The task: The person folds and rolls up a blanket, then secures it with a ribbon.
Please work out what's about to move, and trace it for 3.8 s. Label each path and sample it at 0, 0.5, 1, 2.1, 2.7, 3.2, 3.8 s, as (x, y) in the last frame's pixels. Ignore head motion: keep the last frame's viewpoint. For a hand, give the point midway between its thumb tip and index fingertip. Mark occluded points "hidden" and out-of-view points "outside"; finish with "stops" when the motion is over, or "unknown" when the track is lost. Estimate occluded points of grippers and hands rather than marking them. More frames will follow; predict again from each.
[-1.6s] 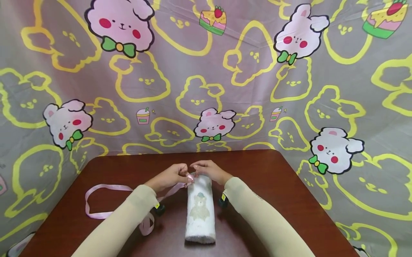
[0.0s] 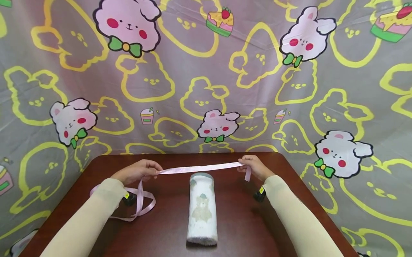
pink satin ribbon: (169, 171) (170, 178) (172, 182) (171, 182) (172, 178) (171, 172) (171, 176)
left hand: (160, 173) (161, 178) (161, 178) (157, 183) (155, 176) (150, 172) (144, 180)
right hand: (240, 164) (247, 166) (251, 172) (235, 179) (240, 181) (251, 171) (265, 165)

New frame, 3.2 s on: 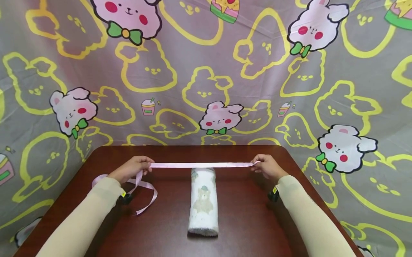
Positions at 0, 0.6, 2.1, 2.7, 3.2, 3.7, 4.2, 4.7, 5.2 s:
pink satin ribbon: (173, 165) (172, 169) (172, 173) (170, 178) (169, 178) (171, 172) stops
left hand: (151, 165) (146, 172) (127, 178) (125, 173) (155, 179) (261, 174) (258, 167) (266, 168) (154, 174)
right hand: (253, 165) (267, 159) (292, 169) (284, 174) (247, 180) unknown

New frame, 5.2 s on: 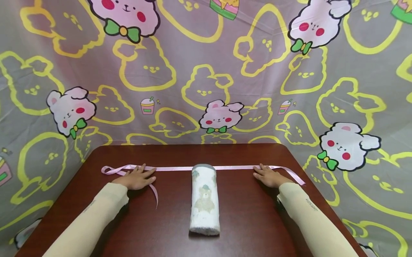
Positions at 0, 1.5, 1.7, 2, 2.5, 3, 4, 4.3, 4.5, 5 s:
pink satin ribbon: (171, 168) (170, 176) (169, 178) (169, 179) (169, 182) (170, 180) (169, 189) (170, 192) stops
left hand: (154, 174) (138, 186) (139, 189) (139, 192) (141, 189) (144, 190) (141, 200) stops

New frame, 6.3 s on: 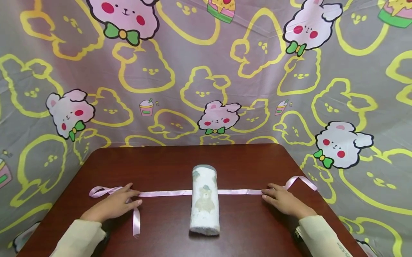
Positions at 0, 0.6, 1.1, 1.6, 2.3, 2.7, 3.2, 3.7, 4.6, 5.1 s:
pink satin ribbon: (170, 193) (169, 193) (169, 193) (169, 192) (171, 193) (172, 192) (176, 193) (183, 192) (221, 186) (224, 185)
left hand: (139, 198) (137, 201) (105, 203) (92, 193) (146, 195) (146, 192) (143, 189) (137, 187) (127, 186) (134, 189)
right hand: (264, 194) (286, 186) (285, 190) (284, 192) (280, 193) (279, 187) (273, 164) (270, 148) (309, 145) (337, 134)

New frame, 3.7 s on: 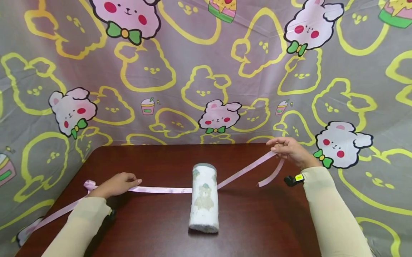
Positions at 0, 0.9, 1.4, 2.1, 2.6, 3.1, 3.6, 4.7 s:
pink satin ribbon: (183, 190) (221, 185) (224, 184) (222, 189) (222, 186) (222, 188) (221, 189) (177, 191)
left hand: (138, 184) (128, 184) (135, 187) (124, 182) (107, 183) (115, 177) (117, 182) (116, 182)
right hand: (270, 148) (309, 144) (337, 133) (318, 141) (326, 125) (293, 116) (229, 121) (146, 170)

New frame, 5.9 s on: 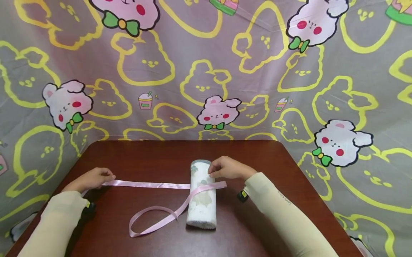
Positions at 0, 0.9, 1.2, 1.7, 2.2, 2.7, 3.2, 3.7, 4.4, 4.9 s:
pink satin ribbon: (193, 191) (192, 186) (190, 186) (182, 190) (146, 185) (192, 191) stops
left hand: (113, 180) (111, 181) (111, 181) (110, 182) (111, 180) (111, 181) (113, 181) (104, 186) (98, 184) (91, 184)
right hand: (209, 176) (206, 183) (195, 184) (181, 193) (155, 202) (133, 211) (187, 172) (215, 181) (215, 188) (215, 190)

